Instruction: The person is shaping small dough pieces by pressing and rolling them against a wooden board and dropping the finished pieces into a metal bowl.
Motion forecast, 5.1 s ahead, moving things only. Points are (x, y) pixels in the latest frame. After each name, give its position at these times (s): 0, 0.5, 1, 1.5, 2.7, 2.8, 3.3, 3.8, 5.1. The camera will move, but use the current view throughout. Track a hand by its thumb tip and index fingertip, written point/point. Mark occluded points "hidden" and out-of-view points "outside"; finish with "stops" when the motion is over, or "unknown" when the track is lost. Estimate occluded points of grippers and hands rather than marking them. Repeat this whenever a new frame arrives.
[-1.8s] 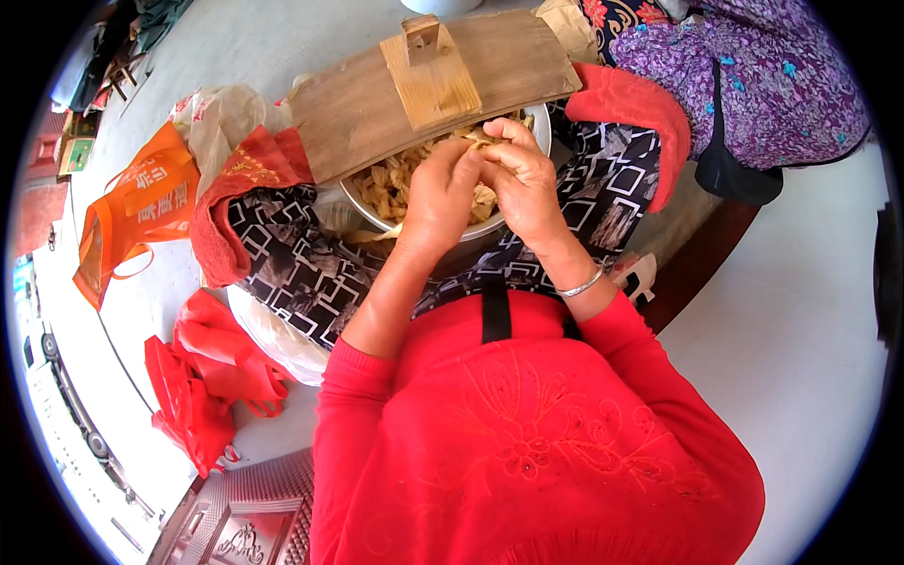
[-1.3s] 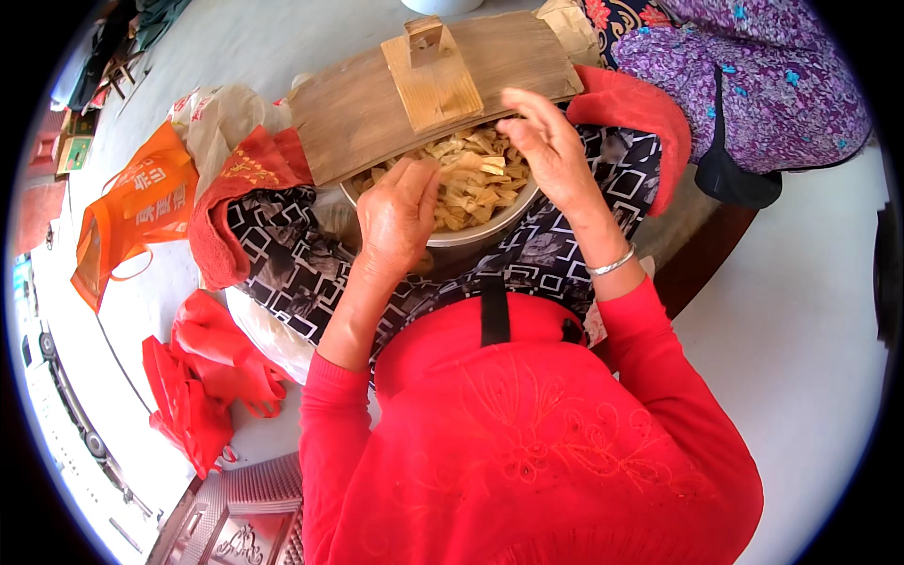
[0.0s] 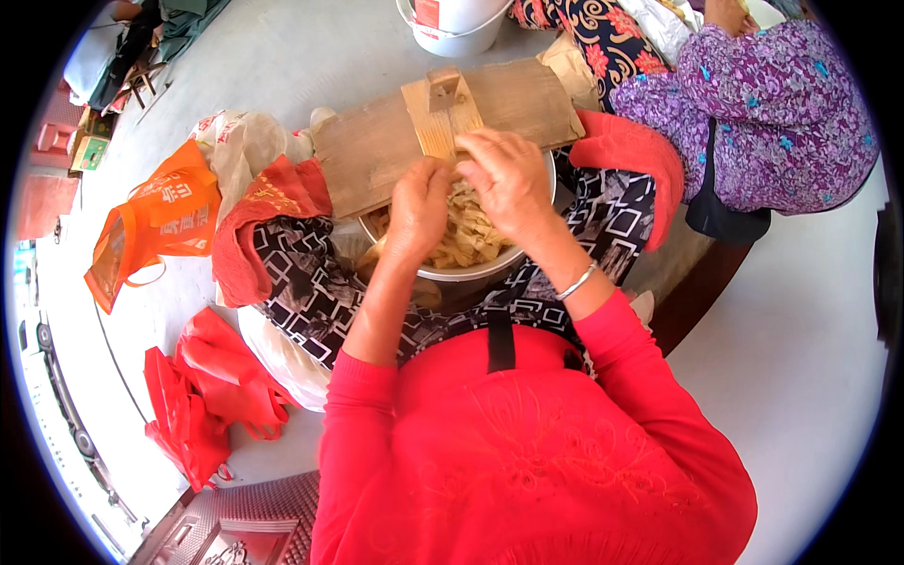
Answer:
long pale yellow dough strip: (379, 249) (477, 286) (572, 186) (505, 215) (486, 198) (478, 183) (440, 143) (443, 279) (493, 217)
left hand: (442, 168)/(447, 171) (472, 231)/(466, 243) (554, 217)/(570, 185) (489, 225)/(496, 204) (470, 204)/(468, 202) (459, 190)/(460, 190) (425, 140)/(424, 142) (485, 198)/(491, 204) (495, 230)/(489, 206)
right hand: (468, 160)/(472, 144) (490, 274)/(500, 285) (557, 183)/(549, 149) (498, 214)/(492, 224) (506, 191)/(498, 189) (504, 177)/(497, 175) (480, 143)/(480, 141) (488, 173)/(499, 184) (488, 221)/(481, 219)

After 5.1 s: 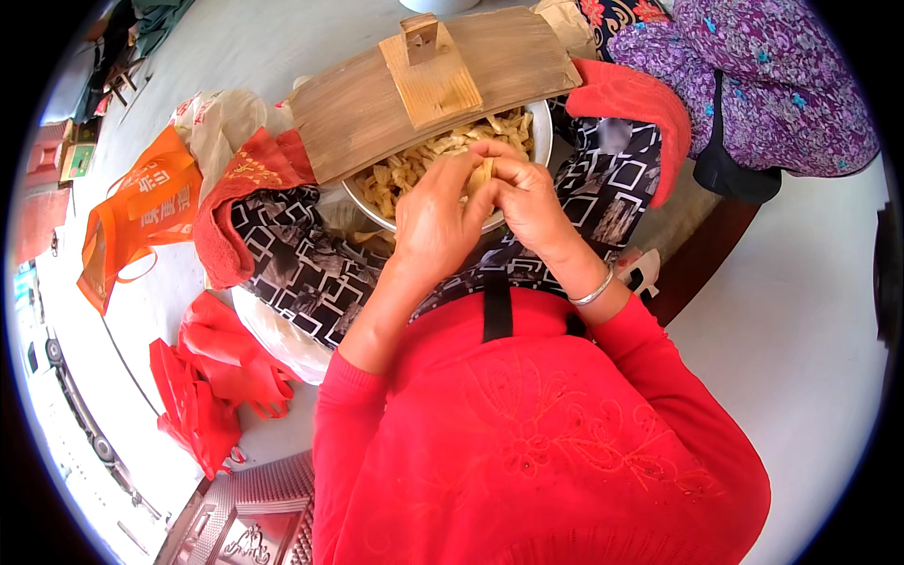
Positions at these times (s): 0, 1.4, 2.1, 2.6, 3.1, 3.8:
long pale yellow dough strip: (480, 174) (437, 91) (436, 161) (521, 128) (487, 173) (462, 165)
left hand: (483, 188)/(474, 161) (407, 99)/(410, 103) (445, 167)/(443, 180) (532, 181)/(526, 131) (470, 183)/(472, 162) (457, 170)/(466, 173)
right hand: (475, 178)/(467, 177) (463, 84)/(460, 82) (463, 142)/(488, 151) (511, 129)/(503, 94) (477, 164)/(468, 177) (473, 148)/(475, 150)

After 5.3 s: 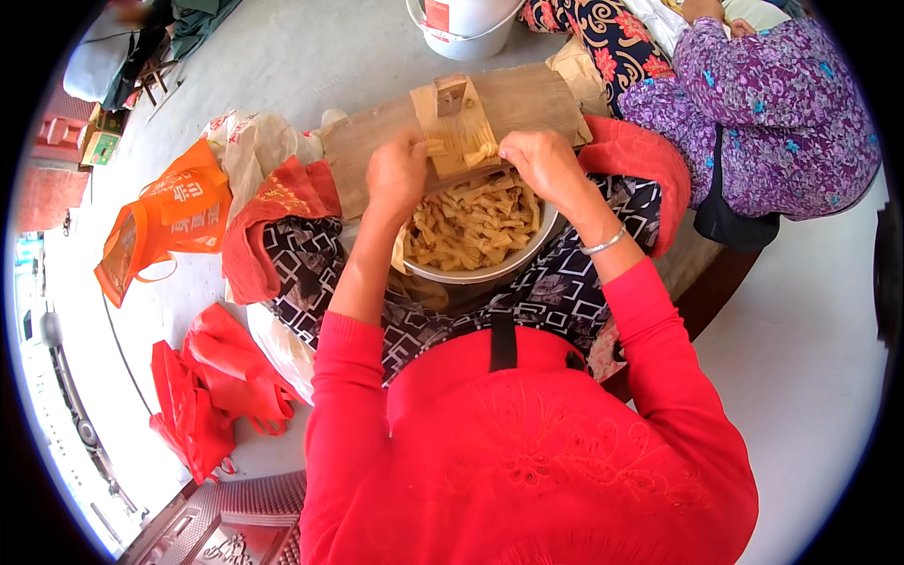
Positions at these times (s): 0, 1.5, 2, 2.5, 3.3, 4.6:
long pale yellow dough strip: (431, 147) (493, 255) (489, 214) (463, 223) (476, 180) (467, 257)
left hand: (421, 146)/(417, 147) (475, 254)/(484, 236) (477, 222)/(477, 223) (463, 234)/(462, 229) (459, 180)/(458, 181) (468, 219)/(466, 226)
right hand: (503, 153)/(509, 152) (485, 249)/(477, 258) (491, 225)/(492, 217) (487, 212)/(480, 188) (497, 172)/(492, 172) (477, 248)/(492, 260)

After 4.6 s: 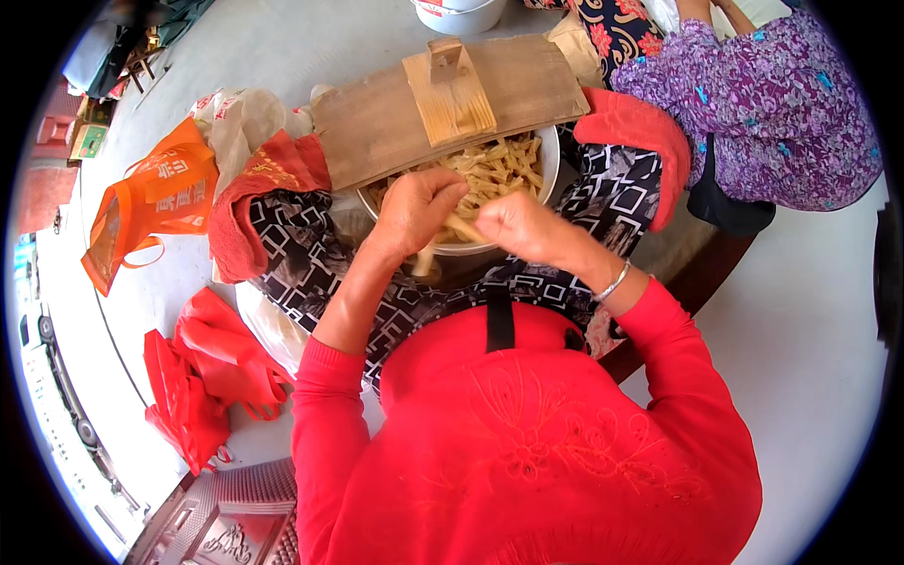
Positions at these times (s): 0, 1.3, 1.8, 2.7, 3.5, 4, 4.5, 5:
long pale yellow dough strip: (462, 227) (483, 201) (476, 184) (457, 130) (463, 130) (481, 186) (471, 186) (454, 115)
left hand: (463, 188)/(461, 196) (475, 208)/(482, 169) (465, 207)/(467, 209) (430, 131)/(435, 132) (437, 133)/(438, 135) (482, 172)/(477, 176) (469, 173)/(470, 174) (427, 122)/(431, 125)
right hand: (472, 217)/(488, 230) (481, 202)/(484, 207) (500, 156)/(500, 145) (487, 119)/(488, 123) (489, 135)/(494, 142) (496, 189)/(512, 188) (482, 183)/(487, 171) (498, 108)/(502, 121)

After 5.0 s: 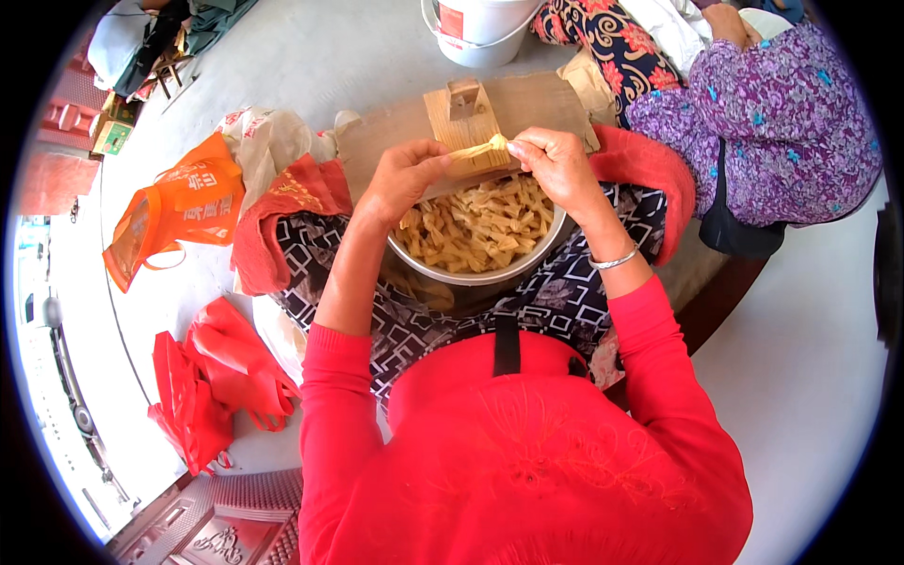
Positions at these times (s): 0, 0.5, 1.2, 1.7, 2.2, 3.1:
long pale yellow dough strip: (472, 150) (439, 145) (446, 221) (459, 250) (468, 252) (472, 256)
left hand: (447, 155)/(450, 158) (430, 143)/(425, 144) (436, 183)/(449, 190) (457, 270)/(463, 257) (468, 251)/(463, 250) (470, 259)/(470, 257)
right hand: (514, 145)/(517, 157) (520, 144)/(525, 151) (451, 258)/(443, 237) (454, 277)/(446, 249) (481, 233)/(475, 247) (480, 269)/(478, 262)

